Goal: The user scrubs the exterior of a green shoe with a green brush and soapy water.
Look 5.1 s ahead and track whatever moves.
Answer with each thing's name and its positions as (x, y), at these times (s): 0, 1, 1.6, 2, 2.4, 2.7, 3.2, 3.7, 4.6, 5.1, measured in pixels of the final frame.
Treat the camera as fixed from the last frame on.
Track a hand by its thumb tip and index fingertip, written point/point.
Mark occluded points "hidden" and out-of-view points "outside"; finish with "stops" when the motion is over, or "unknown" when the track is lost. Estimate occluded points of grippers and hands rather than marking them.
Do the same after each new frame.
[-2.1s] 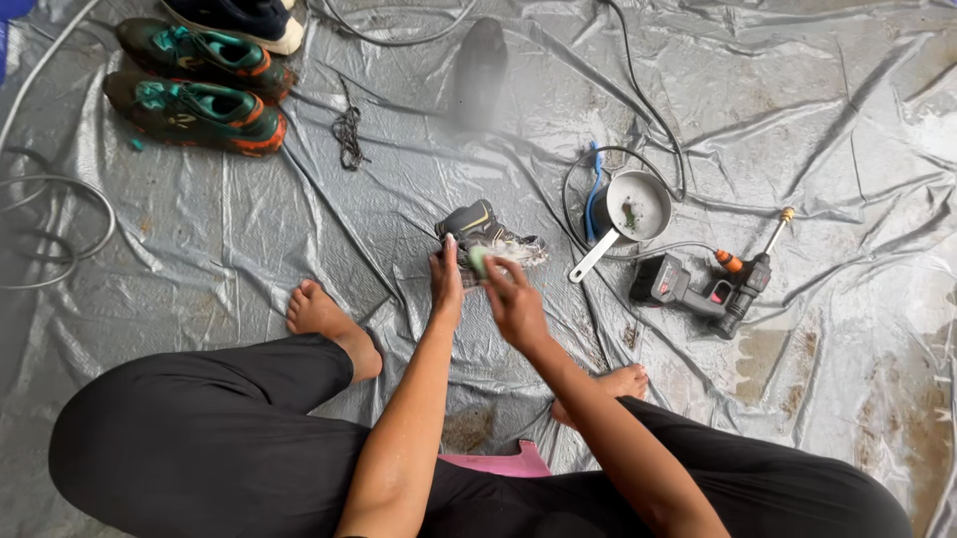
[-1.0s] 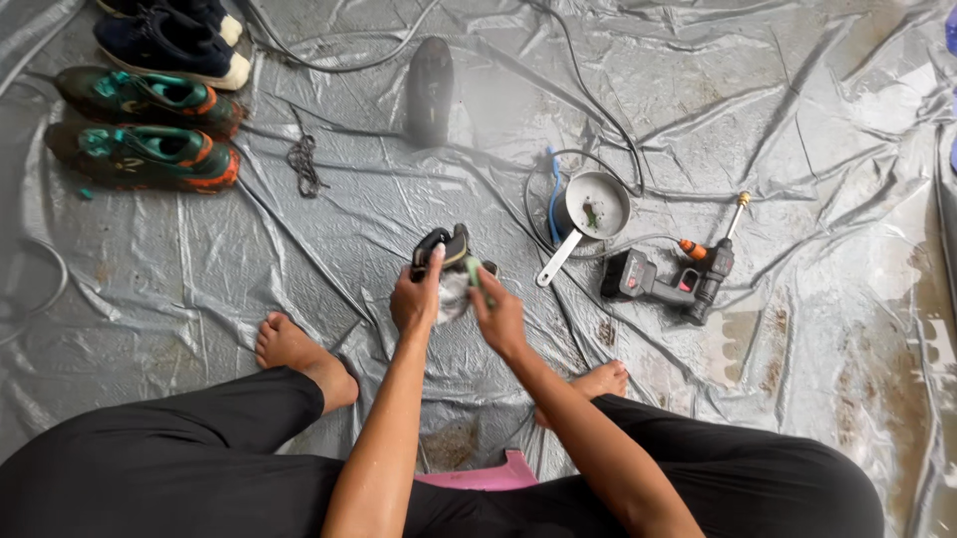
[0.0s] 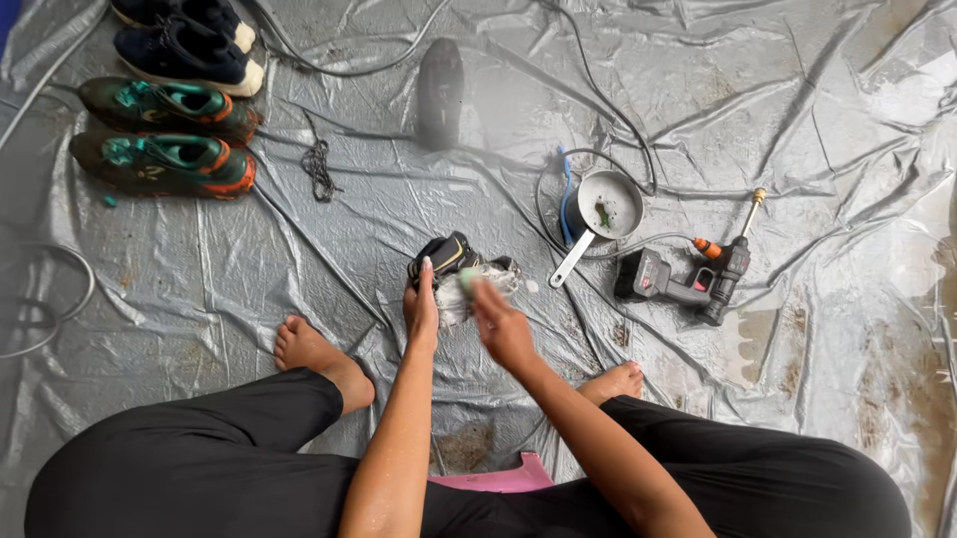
light green scrub brush: (473, 282) (476, 284) (483, 277) (496, 275) (490, 266) (490, 263) (500, 258) (607, 194) (465, 292) (504, 299)
left hand: (429, 258)/(427, 273) (444, 250)/(437, 268) (424, 265)/(419, 285) (423, 265)/(415, 289) (413, 272)/(413, 298) (408, 278)/(412, 305) (412, 271)/(415, 297) (421, 263)/(418, 286) (440, 276)/(424, 290) (440, 301)/(419, 317)
right hand: (472, 308)/(468, 281) (471, 304)/(473, 279) (485, 299)/(479, 275) (497, 293)/(495, 269) (496, 289)/(485, 262) (495, 281)/(485, 258) (503, 276)/(494, 250) (595, 204)/(604, 192) (466, 311)/(459, 286) (501, 311)/(500, 293)

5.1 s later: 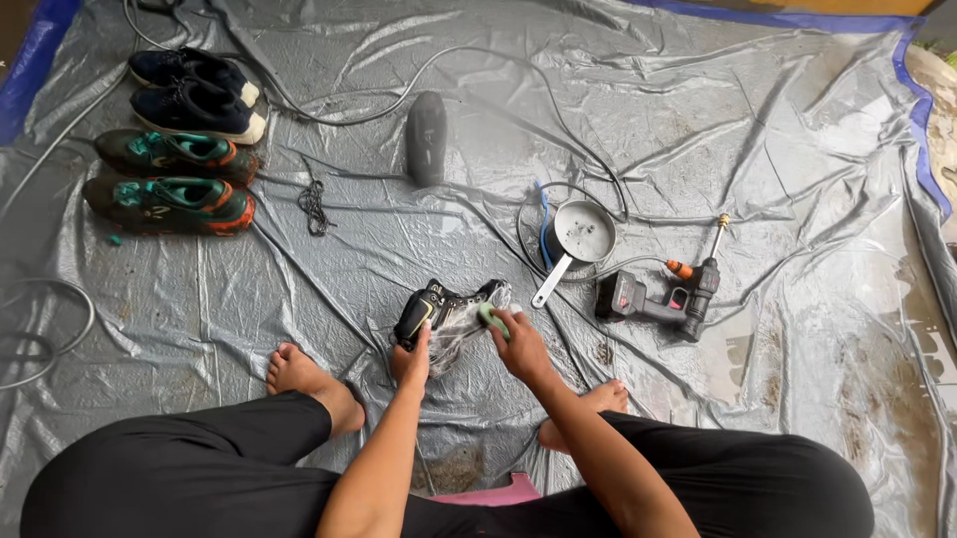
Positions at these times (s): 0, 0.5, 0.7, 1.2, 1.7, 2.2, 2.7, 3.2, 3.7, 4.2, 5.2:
soapy black shoe with gold trim: (449, 315) (447, 314) (444, 310) (452, 297) (457, 293) (454, 295) (445, 304) stops
light green scrub brush: (492, 318) (521, 311) (475, 317) (448, 323) (448, 319) (471, 299) (509, 279) (458, 302) (486, 287) (495, 267) (484, 276)
left hand: (431, 322)/(412, 341) (423, 321)/(411, 334) (425, 316)/(409, 330) (421, 295)/(413, 311) (425, 283)/(425, 298) (424, 284)/(422, 299) (403, 296)/(405, 311) (413, 306)/(398, 325) stops
right hand: (490, 329)/(488, 313) (515, 320)/(518, 306) (470, 328)/(470, 310) (445, 340)/(444, 318) (449, 335)/(446, 311) (475, 315)/(469, 298) (506, 290)/(507, 276) (468, 315)/(454, 302) (494, 304)/(486, 297) (494, 277)/(492, 273) (494, 290)/(488, 285)

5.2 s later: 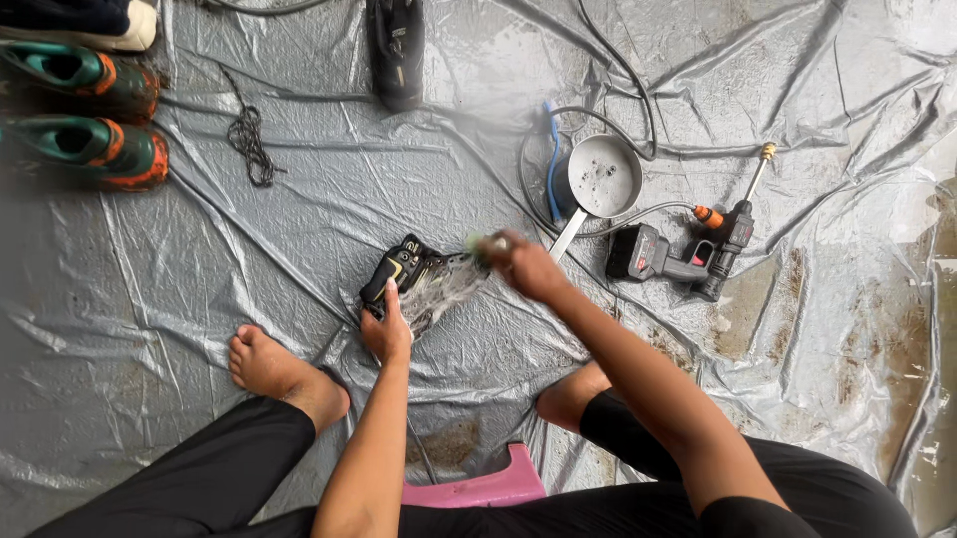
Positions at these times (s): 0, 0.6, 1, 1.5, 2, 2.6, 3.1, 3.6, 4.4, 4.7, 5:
light green scrub brush: (478, 248) (452, 270) (461, 258) (439, 277) (486, 233) (450, 274) (468, 263) (495, 241) (476, 247) (462, 257) (438, 280)
right hand: (491, 266)/(483, 258) (466, 290)/(448, 275) (474, 280)/(458, 264) (457, 295)/(434, 280) (491, 249)/(483, 232) (461, 297)/(443, 279) (484, 293)/(466, 270) (514, 266)/(492, 234) (476, 265)/(471, 242) (467, 270)/(458, 245) (443, 295)/(432, 272)

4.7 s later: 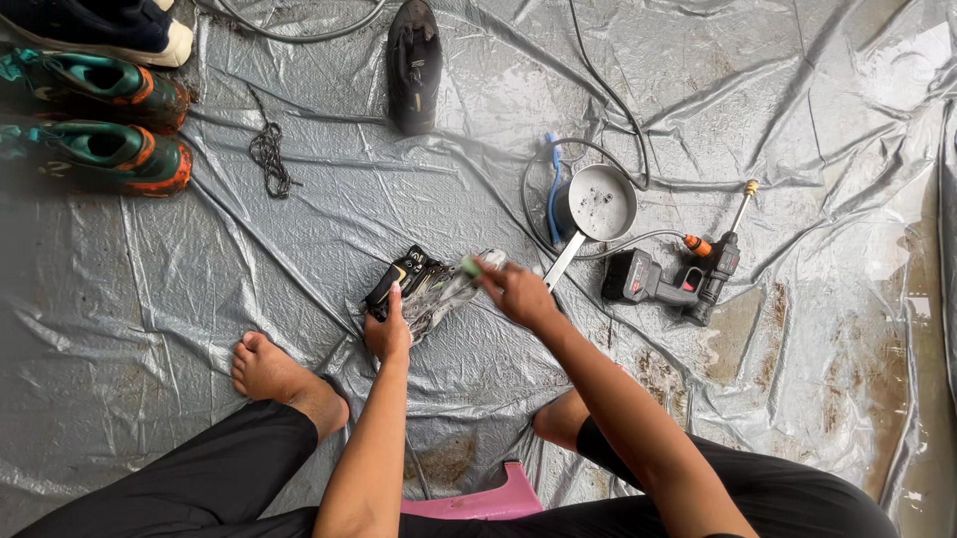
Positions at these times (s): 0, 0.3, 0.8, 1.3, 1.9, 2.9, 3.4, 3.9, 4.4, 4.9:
light green scrub brush: (473, 269) (449, 290) (496, 246) (495, 248) (493, 257) (598, 193) (597, 210) (490, 277) (457, 297) (418, 322)
left hand: (398, 286)/(384, 303) (398, 285)/(383, 303) (397, 285)/(384, 302) (398, 285)/(385, 301) (397, 286)/(383, 302) (398, 283)/(384, 301) (419, 279)/(390, 285) (412, 291)/(383, 297) (407, 280)/(375, 280) (404, 270)/(385, 273)
right hand: (476, 282)/(469, 258) (453, 304)/(443, 282) (493, 257)/(492, 240) (490, 260)/(486, 242) (494, 269)/(488, 251) (586, 204)/(595, 180) (584, 223)/(596, 214) (486, 291)/(490, 273) (454, 317)/(457, 294) (421, 339)/(417, 316)

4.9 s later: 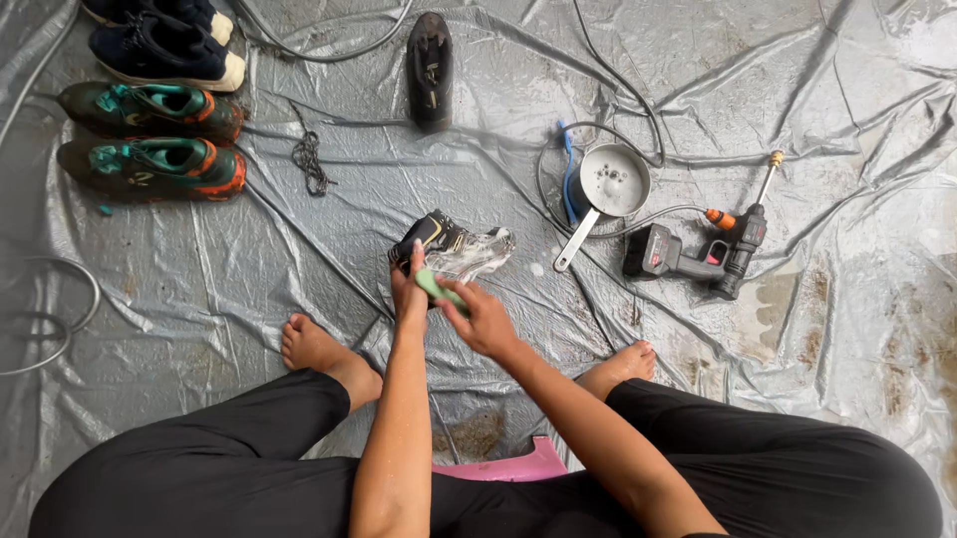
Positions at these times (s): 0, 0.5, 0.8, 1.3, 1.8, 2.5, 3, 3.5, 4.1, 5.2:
soapy black shoe with gold trim: (452, 253) (450, 268) (454, 255) (458, 264) (458, 261) (440, 258) (434, 266) (452, 274) (449, 267) (433, 269)
light green scrub brush: (437, 288) (495, 279) (452, 288) (495, 285) (484, 283) (451, 292) (459, 282) (518, 277) (437, 301) (472, 283)
left hand: (422, 240)/(408, 250) (417, 247)/(407, 258) (418, 242)/(409, 251) (432, 245)/(421, 251) (445, 254)/(425, 254) (424, 262)/(400, 271) (417, 261)/(395, 276) (431, 255)/(417, 269) (412, 257)/(410, 273) (411, 262)/(386, 279)
right hand: (440, 304)/(436, 283) (489, 286)/(489, 275) (451, 301)/(449, 283) (490, 298)/(491, 284) (483, 300)/(483, 280) (454, 308)/(455, 288) (457, 296)/(460, 281) (511, 282)/(514, 275) (433, 315)/(433, 295) (470, 297)/(470, 281)

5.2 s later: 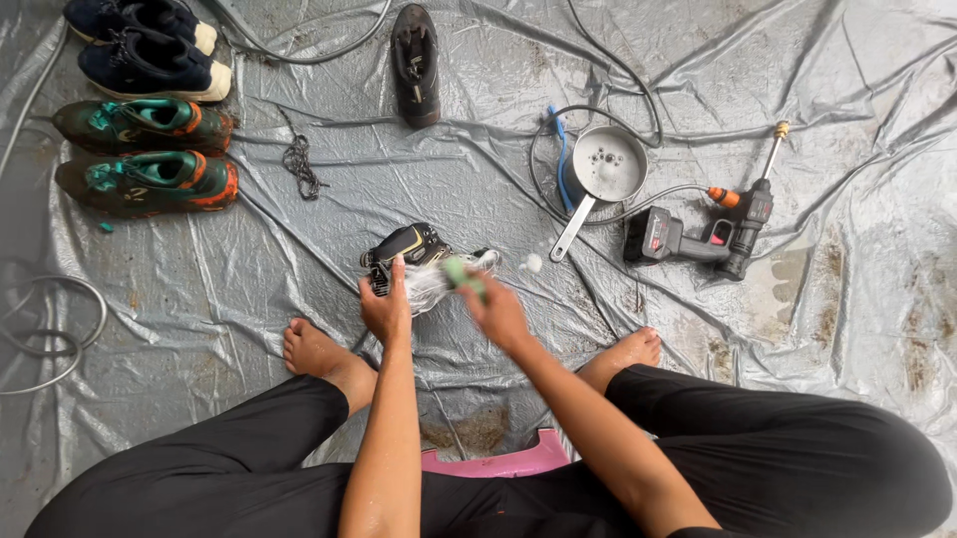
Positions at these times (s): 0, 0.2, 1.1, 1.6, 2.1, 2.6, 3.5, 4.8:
soapy black shoe with gold trim: (425, 265) (424, 266) (427, 270) (434, 274) (430, 265) (429, 267) (431, 269) (445, 256)
light green scrub brush: (462, 276) (453, 283) (483, 256) (510, 254) (476, 261) (470, 275) (494, 246) (446, 283)
left hand: (401, 259)/(379, 277) (398, 261)/(377, 277) (386, 267)/(377, 282) (403, 261)/(386, 273) (400, 253)/(387, 268) (400, 256)/(387, 270) (396, 261)/(391, 283) (420, 247)/(407, 266)
right hand: (460, 290)/(460, 275) (453, 300)/(453, 278) (475, 271)/(479, 255) (502, 265)/(505, 248) (465, 278)/(468, 262) (466, 290)/(466, 271) (483, 260)/(489, 249) (444, 303)/(441, 281)

